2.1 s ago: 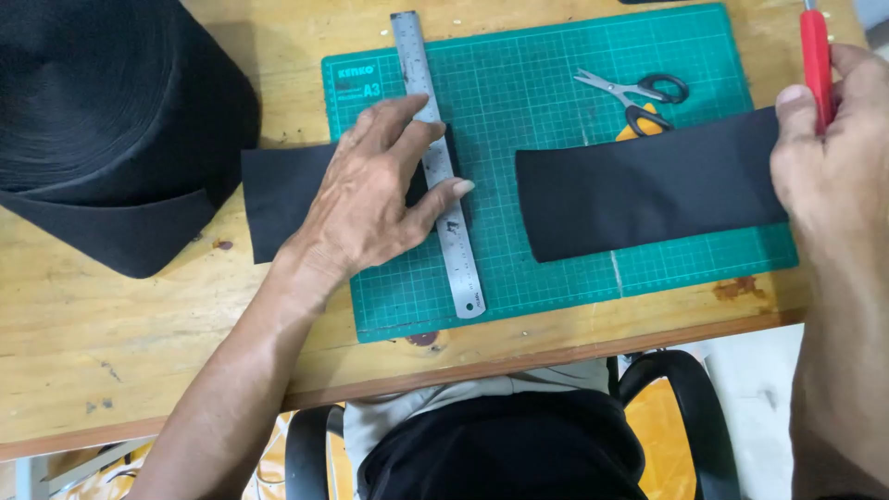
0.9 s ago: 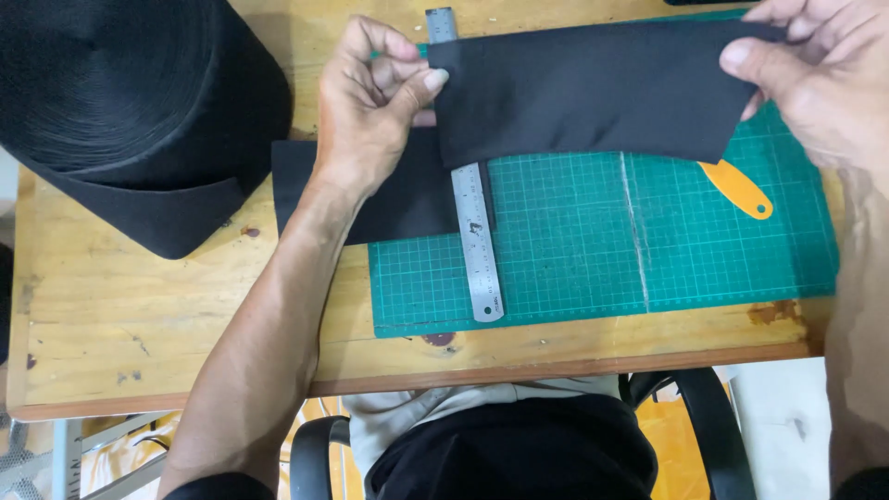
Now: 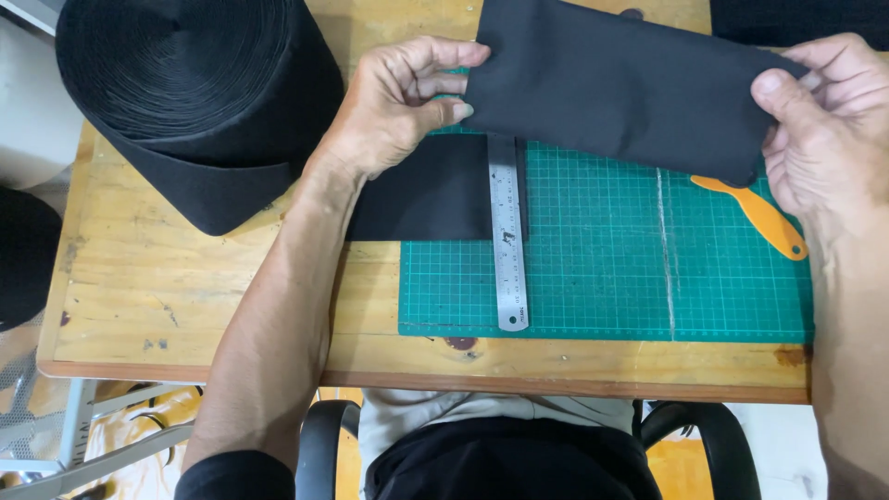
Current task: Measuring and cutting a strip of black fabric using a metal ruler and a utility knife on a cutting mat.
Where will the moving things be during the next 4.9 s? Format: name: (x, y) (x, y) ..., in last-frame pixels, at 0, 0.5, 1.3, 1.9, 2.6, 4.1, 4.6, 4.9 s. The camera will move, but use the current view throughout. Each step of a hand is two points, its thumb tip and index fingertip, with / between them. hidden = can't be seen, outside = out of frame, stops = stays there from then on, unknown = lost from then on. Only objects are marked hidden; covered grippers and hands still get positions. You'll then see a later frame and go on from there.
long black fabric strip: (625, 83) (614, 95) (600, 101) (654, 81) (638, 101) (638, 101) (635, 102) (602, 91)
short black fabric piece: (420, 189) (420, 189) (420, 189) (424, 212) (515, 264) hidden hidden hidden
left hand: (468, 113)/(480, 54) (471, 89)/(469, 65) (462, 91)/(468, 47) (468, 190)/(466, 141) (569, 215)/(549, 211) (538, 178)/(527, 146) (531, 73)/(522, 61) (489, 70)/(470, 55)
right hand: (756, 75)/(785, 58) (747, 85)/(773, 68) (760, 76)/(757, 80) (808, 70)/(802, 66) (704, 161)/(691, 117) unknown

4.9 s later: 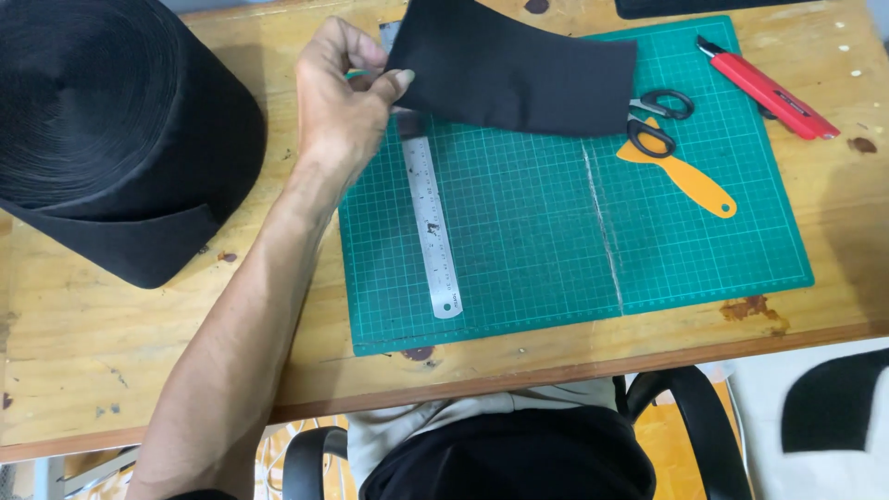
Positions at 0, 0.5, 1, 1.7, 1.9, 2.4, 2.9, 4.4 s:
long black fabric strip: (517, 76) (481, 54) (477, 75) (468, 77) (464, 78) (438, 93) (417, 112) (382, 101)
left hand: (404, 73)/(379, 61) (364, 98)/(345, 95) (348, 84)/(343, 75) (322, 75)/(336, 59) (310, 70)/(329, 50) (343, 76)/(311, 50) (336, 71)/(286, 38) (282, 52)/(306, 24)

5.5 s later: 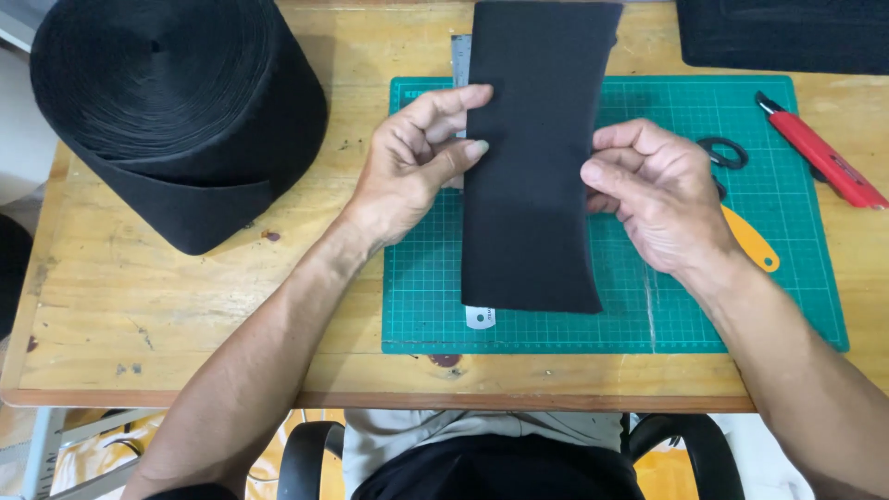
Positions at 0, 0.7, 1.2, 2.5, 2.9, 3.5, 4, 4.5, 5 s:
long black fabric strip: (533, 156) (543, 143) (541, 132) (523, 132) stops
left hand: (481, 148)/(486, 93) (484, 167)/(484, 110) (477, 170)/(482, 105) (480, 160)/(457, 110) (479, 153)/(453, 116) (472, 138)/(450, 109) (466, 135)/(459, 122) (462, 131)/(481, 112) (461, 130)/(485, 111)
right hand: (584, 172)/(591, 146) (597, 157)/(618, 136) (593, 161)/(609, 123) (578, 169)/(613, 133) (589, 158)/(619, 127) (577, 169)/(605, 135) stops

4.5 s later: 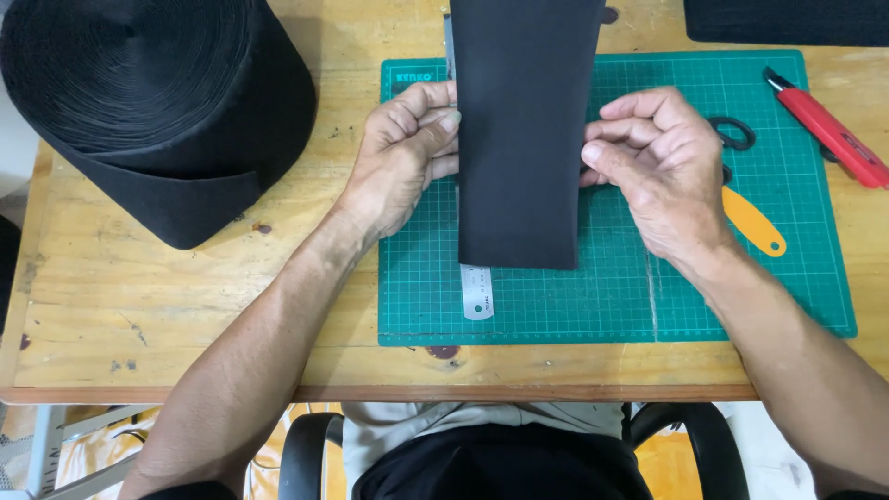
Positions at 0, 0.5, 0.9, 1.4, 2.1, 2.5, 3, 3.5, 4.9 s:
long black fabric strip: (522, 117) (523, 116) (523, 117) (525, 120) (527, 125) (530, 120) (532, 114) (529, 109) (499, 76)
left hand: (459, 114)/(478, 94) (457, 113)/(482, 93) (461, 115)/(479, 96) (465, 117)/(477, 105) (463, 120)/(456, 115) (468, 127)/(467, 97) (472, 144)/(466, 87) (468, 137)/(461, 72) (444, 116)/(419, 32)
right hand: (583, 149)/(603, 118) (582, 151)/(605, 116) (583, 151)/(606, 116) (579, 156)/(603, 118) (577, 159)/(580, 115) (580, 158)/(582, 113) (583, 156)/(591, 101) (588, 158)/(613, 77) (570, 193)/(566, 118)

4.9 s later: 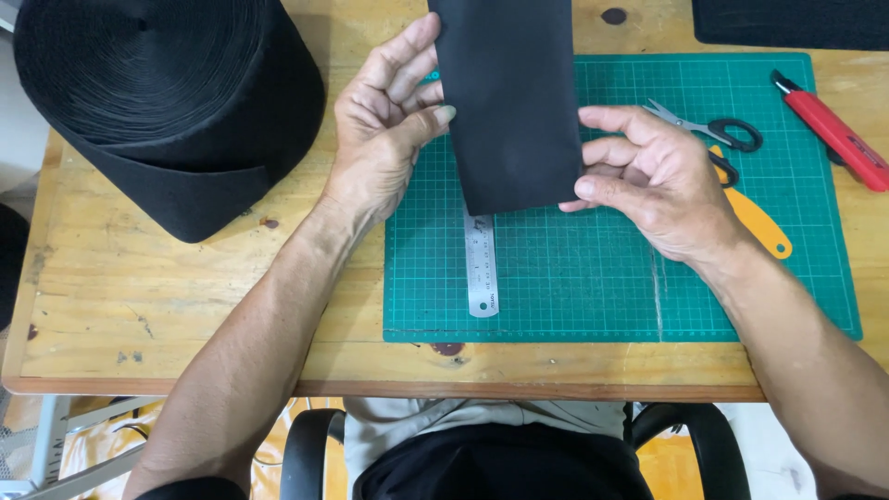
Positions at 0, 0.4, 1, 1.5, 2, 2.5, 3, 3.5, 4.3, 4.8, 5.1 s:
long black fabric strip: (508, 72) (509, 68) (511, 64) (509, 71) (523, 106) (527, 127) (529, 139) (531, 143) (534, 129) stops
metal ruler: (479, 250) (479, 250) (479, 250) (479, 250) (479, 250) (479, 250) (479, 187) (478, 180) (470, 169) stops
left hand: (453, 112)/(430, 27) (455, 121)/(433, 29) (458, 120)/(437, 26) (457, 122)/(437, 28) (467, 152)/(477, 72) (477, 211)/(486, 104) (482, 253)/(483, 135) (472, 262)/(487, 121) (467, 205)/(459, 132) (468, 193)/(459, 120) (453, 178)/(453, 119)
right hand: (577, 191)/(574, 116) (576, 191)/(575, 117) (578, 191)/(573, 119) (575, 195)/(571, 122) (577, 223)/(561, 141) (586, 241)/(563, 181) (578, 242)/(565, 186) (576, 245)/(571, 201) (577, 252)/(575, 211) (582, 252)/(581, 214) (587, 250)/(589, 208)

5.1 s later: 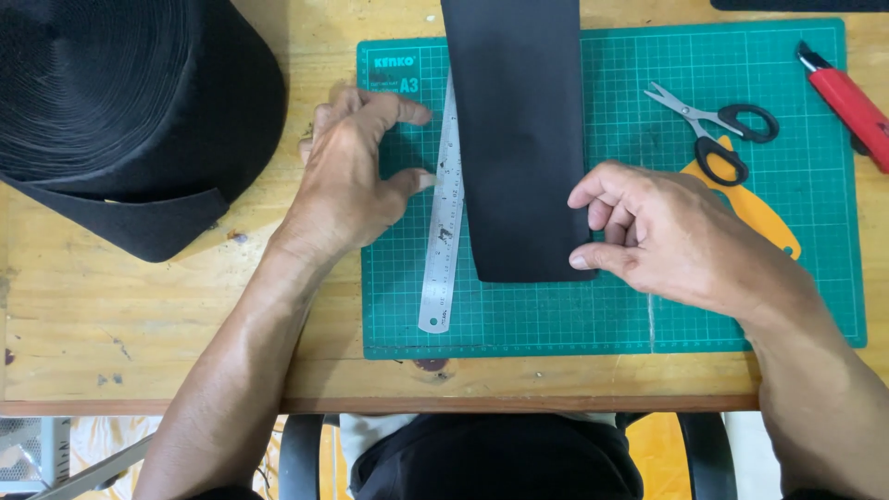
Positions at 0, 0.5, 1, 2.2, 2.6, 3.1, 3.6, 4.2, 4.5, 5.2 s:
long black fabric strip: (520, 139) (520, 141) (523, 153) (527, 179) stops
metal ruler: (449, 178) (448, 177) (449, 176) (376, 113) (413, 242) (421, 251) (439, 266) (448, 285) stops
left hand: (430, 185)/(427, 119) (458, 202)/(437, 128) (464, 208)/(441, 129) (388, 115)/(372, 103) (411, 248)/(380, 257) (459, 268)/(458, 236) (456, 280)/(473, 251) (491, 323)/(476, 252) (490, 310)/(497, 236) (469, 284)/(486, 271)
right hand: (574, 264)/(578, 215) (575, 260)/(586, 200) (576, 246)/(589, 195) (591, 237)/(594, 193) (599, 232)/(603, 188) (598, 240)/(598, 191) (591, 269)/(572, 194) (577, 281)/(571, 227) (579, 271)/(575, 252) (581, 267)/(585, 261)

